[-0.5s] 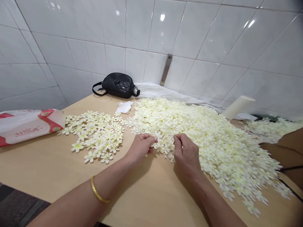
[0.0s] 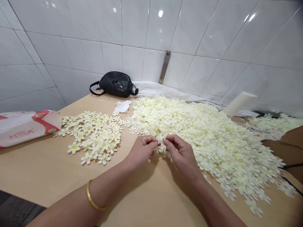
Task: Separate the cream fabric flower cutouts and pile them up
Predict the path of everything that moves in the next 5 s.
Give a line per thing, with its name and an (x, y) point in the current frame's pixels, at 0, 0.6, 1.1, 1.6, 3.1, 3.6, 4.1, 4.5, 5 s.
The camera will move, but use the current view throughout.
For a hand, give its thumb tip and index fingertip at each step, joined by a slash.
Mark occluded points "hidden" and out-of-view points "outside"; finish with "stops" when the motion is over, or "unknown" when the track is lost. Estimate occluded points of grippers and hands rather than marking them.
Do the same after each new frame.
left hand: (162, 143)/(160, 150) (159, 141)/(154, 132) (161, 142)/(159, 135) (157, 140)/(156, 136) (164, 139)/(161, 143) (162, 141)/(158, 146) (164, 143)/(161, 144) (158, 140)/(155, 141) (159, 140)/(155, 142)
right hand: (166, 141)/(164, 144) (168, 142)/(164, 137) (164, 146)/(158, 148) (164, 147)/(158, 147) (168, 142)/(165, 148) (166, 147)/(162, 153) (167, 142)/(169, 152) (173, 137)/(171, 145) (174, 140)/(170, 142)

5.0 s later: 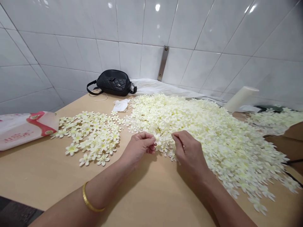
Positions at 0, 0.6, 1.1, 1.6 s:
cream fabric flower cutouts: (158, 143) (159, 142) (164, 145) (160, 144)
left hand: (158, 139)/(154, 141) (159, 138)/(155, 141) (165, 144)/(161, 147) (161, 138)/(158, 144)
right hand: (174, 138)/(170, 141) (167, 140)/(162, 139) (166, 139)/(168, 148) (165, 145)/(161, 142)

